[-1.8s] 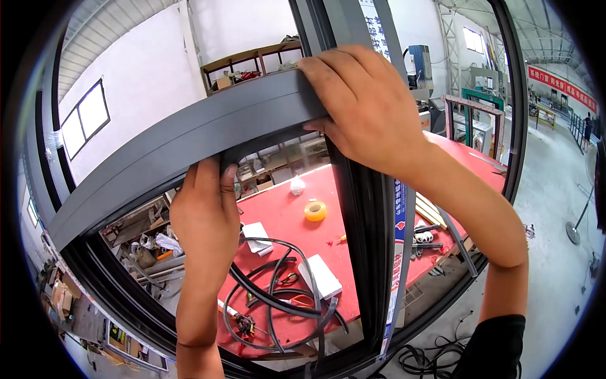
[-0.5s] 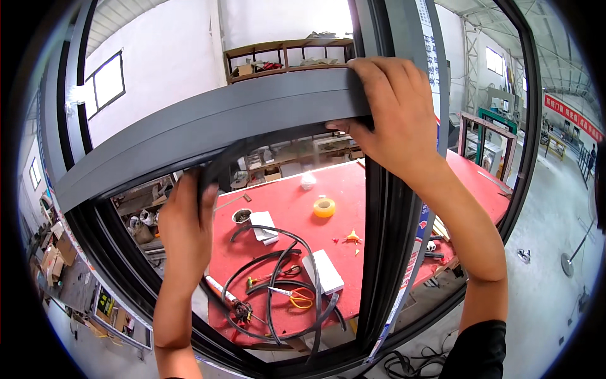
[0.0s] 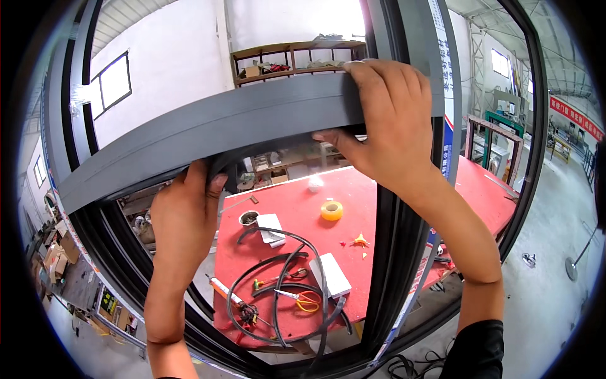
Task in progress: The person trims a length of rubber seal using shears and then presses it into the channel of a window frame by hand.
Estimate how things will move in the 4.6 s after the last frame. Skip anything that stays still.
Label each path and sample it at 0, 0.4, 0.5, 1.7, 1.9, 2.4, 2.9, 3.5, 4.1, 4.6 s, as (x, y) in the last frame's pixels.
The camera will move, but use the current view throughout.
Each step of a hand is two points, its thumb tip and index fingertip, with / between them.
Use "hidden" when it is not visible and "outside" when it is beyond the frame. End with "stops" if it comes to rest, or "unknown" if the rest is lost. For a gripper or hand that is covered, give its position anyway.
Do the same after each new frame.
black rubber seal strip: (225, 159) (223, 158) (223, 158) (190, 181) (192, 208) (172, 214) (153, 212) (177, 213) (160, 220) (158, 220)
left hand: (220, 178)/(205, 168) (219, 171)/(206, 152) (219, 171)/(206, 153) outside outside unknown
right hand: (338, 128)/(356, 70) (312, 130)/(332, 66) (309, 132)/(328, 66) (259, 146)/(264, 83) (218, 200)/(200, 185) (159, 268)/(147, 267) (136, 240)/(125, 228) (139, 199)/(129, 185) (144, 208)/(123, 185) (143, 204)/(119, 185)

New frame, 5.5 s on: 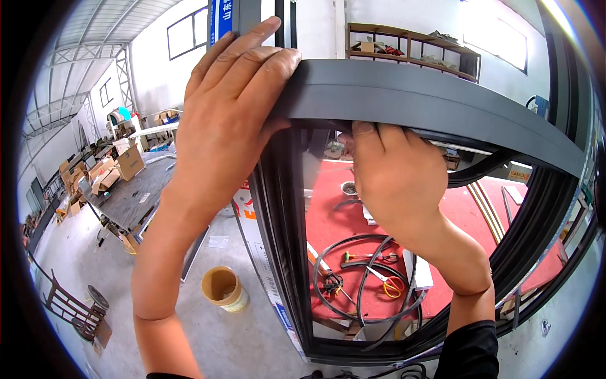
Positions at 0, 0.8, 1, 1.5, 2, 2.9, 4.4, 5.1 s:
black rubber seal strip: (451, 179) (445, 177) (446, 177) (444, 163) (443, 169) (412, 133) (455, 169) (456, 160)
left hand: (267, 116)/(297, 57) (253, 122)/(299, 51) (232, 106)/(241, 41) (246, 140)/(244, 119) (306, 132)/(295, 40) (302, 111)/(316, 49) (353, 116)/(346, 53) (353, 118)/(342, 52)
right hand: (361, 144)/(365, 128) (358, 150)/(357, 127) (361, 149)/(360, 127) (347, 136)/(358, 121) (346, 138)/(355, 127) (418, 145)/(423, 131) (449, 176)/(441, 174) (455, 163)/(446, 155)

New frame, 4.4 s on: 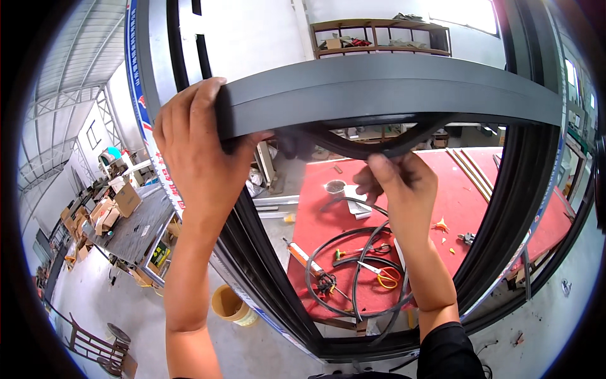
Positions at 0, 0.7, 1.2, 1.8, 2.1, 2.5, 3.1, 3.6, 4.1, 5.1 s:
black rubber seal strip: (374, 152) (373, 142) (401, 142) (394, 152) (361, 154) (339, 172) (339, 172) (295, 133) (287, 140) (285, 146)
left hand: (257, 127)/(221, 79) (256, 130)/(218, 80) (229, 131)/(202, 85) (207, 182)/(181, 160) (211, 208)/(198, 195) (259, 220)/(249, 202) (257, 143)/(266, 148) (219, 150)/(243, 143) (180, 163)/(213, 143) (176, 169)/(205, 148)
right hand: (371, 160)/(370, 160) (372, 146)/(367, 139) (388, 136)/(384, 149) (363, 160)/(356, 135) (342, 141)/(336, 131) (344, 150)/(338, 152) (350, 149)/(343, 152) (311, 205)/(305, 186) (346, 259)/(342, 259) (379, 286)/(384, 280)

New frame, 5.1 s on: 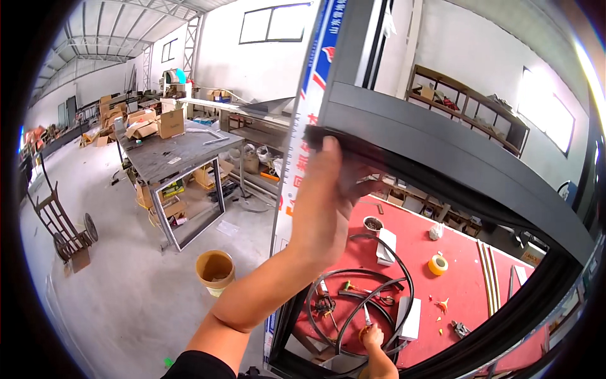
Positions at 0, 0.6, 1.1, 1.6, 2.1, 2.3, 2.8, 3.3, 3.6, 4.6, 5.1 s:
black rubber seal strip: (440, 189) (436, 182) (452, 259) (493, 262) (493, 260) (490, 256) (489, 256) (484, 259) (490, 259) (522, 238) (497, 254)
shears with orange and yellow handles: (367, 324) (382, 348) (443, 378) (486, 367) (485, 357) (483, 347) (486, 351) (497, 356) (509, 350) (523, 330) (501, 312)
left hand: (317, 140)/(356, 141) (334, 137)/(359, 136) (384, 228)/(408, 229) (469, 320)/(478, 305) (464, 317)/(483, 298) (462, 314)/(481, 296) (465, 310)/(469, 297) (457, 336)/(465, 317) (449, 331)/(468, 322) (448, 297)/(472, 280) (452, 298)/(464, 285)
right hand: (365, 330)/(371, 328) (376, 349)/(384, 349) (422, 378)/(438, 367) outside/(481, 339) (431, 371)/(478, 326) (432, 362)/(476, 323) (446, 357)/(473, 333) (459, 363)/(511, 333) (484, 359)/(518, 329) (481, 317)/(509, 304) (472, 315)/(502, 300)

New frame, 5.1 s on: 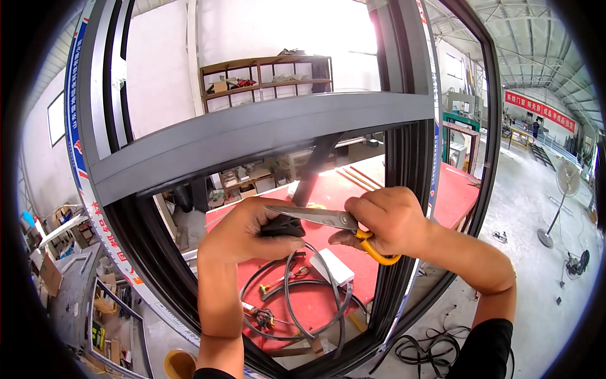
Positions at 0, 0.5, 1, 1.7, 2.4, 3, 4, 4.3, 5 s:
black rubber seal strip: (307, 185) (296, 184) (290, 191) (295, 191) (301, 192) (254, 209) (200, 179) (198, 180) (250, 163)
shears with orange and yellow handles: (350, 223) (373, 229) (374, 228) (365, 228) (349, 227) (345, 295) (325, 300) stops
left hand: (296, 247)/(302, 228) (304, 257)/(314, 221) (307, 267)/(309, 233) (306, 267)/(290, 252) (289, 254)/(286, 240) (168, 236)/(181, 223) (161, 192)/(175, 187) (160, 184)/(176, 179) (172, 183)/(171, 184)
right hand: (339, 239)/(352, 209) (377, 226)/(376, 199) (388, 216)/(376, 193) (373, 220)/(368, 198) (339, 239)/(355, 209) (337, 303)/(342, 304) (227, 190)/(207, 173) (224, 186)/(206, 169) (145, 181)/(125, 145)

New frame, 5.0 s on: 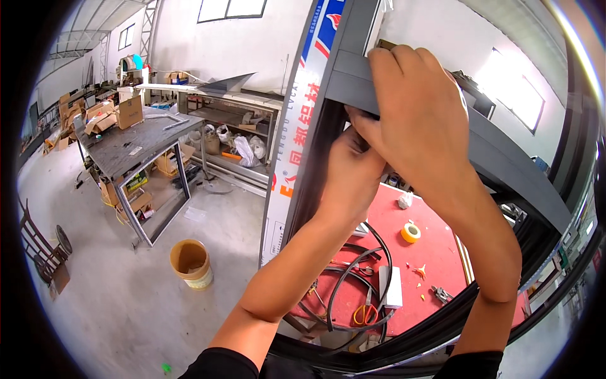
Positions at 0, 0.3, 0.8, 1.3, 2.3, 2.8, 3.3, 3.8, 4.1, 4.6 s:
black rubber seal strip: (485, 182) (506, 196) (506, 196) (430, 165) (417, 148) (458, 179) (474, 175) stops
left hand: (396, 136)/(387, 134) (407, 145)/(402, 150) (413, 150)/(413, 155) (259, 105)/(255, 84) (291, 115)/(281, 85) (355, 119)/(430, 71) (372, 126)/(439, 76) (379, 127)/(437, 77) (385, 123)/(432, 77) (411, 131)/(448, 86)
right hand: (370, 111)/(380, 65) (384, 118)/(389, 66) (402, 124)/(405, 70) (425, 176)/(441, 156) (413, 148)/(429, 142) (417, 210)/(434, 203) (465, 165)/(442, 168) (463, 164)/(443, 166) (462, 163)/(442, 162) (468, 161)/(443, 158)

